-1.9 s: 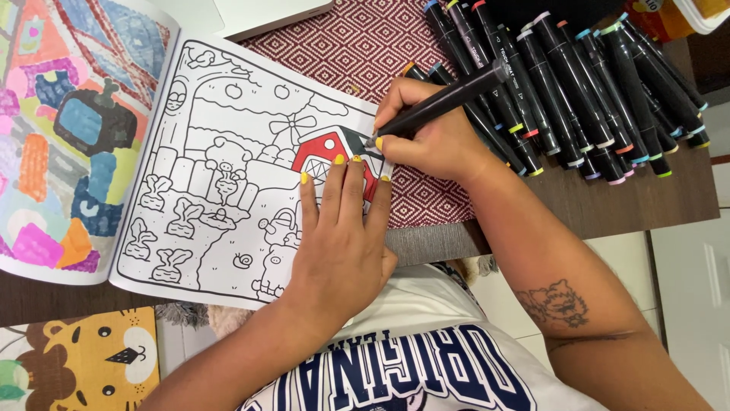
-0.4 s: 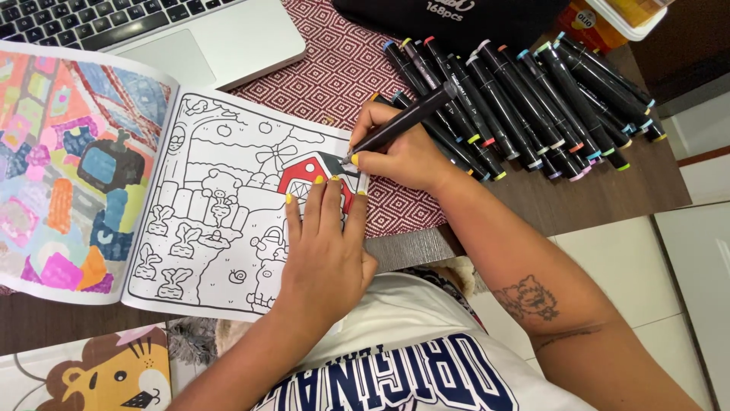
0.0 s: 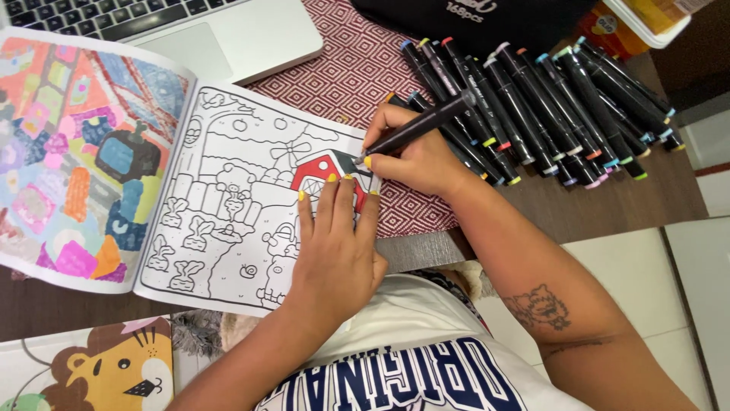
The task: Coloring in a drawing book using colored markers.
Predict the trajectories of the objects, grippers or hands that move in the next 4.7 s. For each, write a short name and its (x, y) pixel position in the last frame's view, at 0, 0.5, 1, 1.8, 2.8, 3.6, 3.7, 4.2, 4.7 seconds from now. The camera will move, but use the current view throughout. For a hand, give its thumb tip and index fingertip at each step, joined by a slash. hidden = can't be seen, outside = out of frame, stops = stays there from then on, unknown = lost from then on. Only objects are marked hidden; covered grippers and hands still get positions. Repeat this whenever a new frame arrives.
black marker with gray tip: (419, 126) (420, 126) (423, 119) (423, 119) (411, 113) (409, 114) (409, 115) (409, 115) (413, 110)
open coloring book: (167, 186) (148, 187) (150, 181) (166, 181) (157, 184) (157, 189) stops
left hand: (373, 252)/(368, 194) (374, 254)/(370, 193) (375, 253)/(372, 192) (398, 250)/(364, 179) (390, 241)/(361, 177) (388, 244)/(361, 180) stops
right hand: (371, 162)/(373, 148) (369, 154)/(374, 141) (373, 145)/(378, 132) (371, 154)/(374, 138) (364, 150)/(363, 136) (362, 149)/(365, 136) (362, 151)/(366, 138) stops

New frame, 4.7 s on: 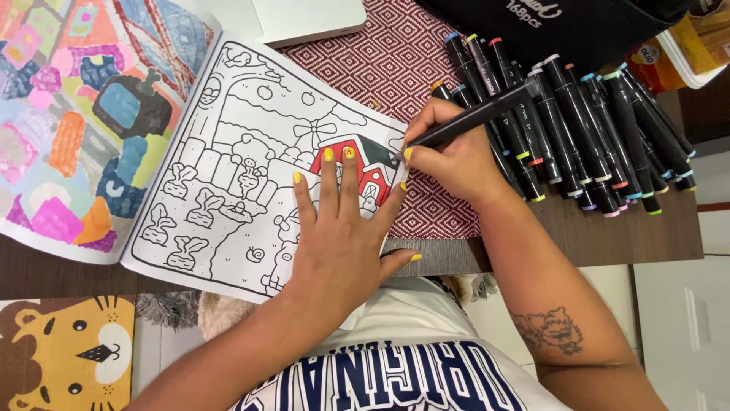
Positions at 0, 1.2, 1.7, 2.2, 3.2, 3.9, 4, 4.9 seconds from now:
black marker with gray tip: (471, 119) (472, 123) (474, 124) (474, 123) (468, 123) (458, 125) (456, 126) (486, 118)
right hand: (408, 153)/(414, 140) (412, 152)/(418, 139) (412, 154)/(419, 142) (413, 153)/(422, 141) (406, 148)/(413, 135) (402, 147)/(402, 130) (400, 148)/(401, 131) (422, 139)/(428, 124)

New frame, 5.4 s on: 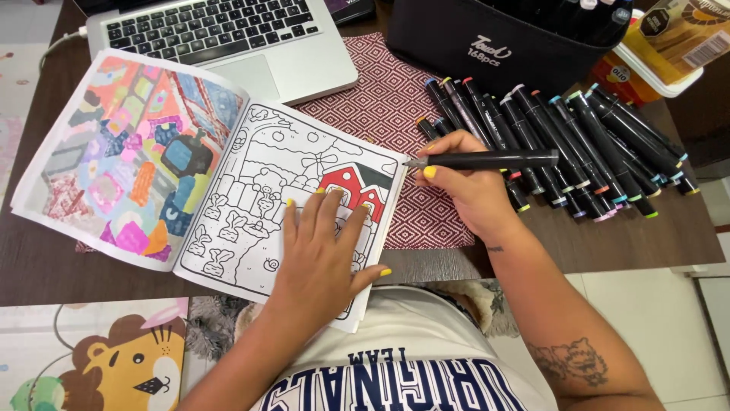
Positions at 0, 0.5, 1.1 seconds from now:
black marker with gray tip: (485, 160) (432, 145) (406, 127)
left hand: (386, 270)/(361, 209) (379, 265)/(366, 207) (361, 247)/(344, 192)
right hand: (430, 169)/(434, 152) (383, 167)/(386, 150) (364, 156)/(366, 140)

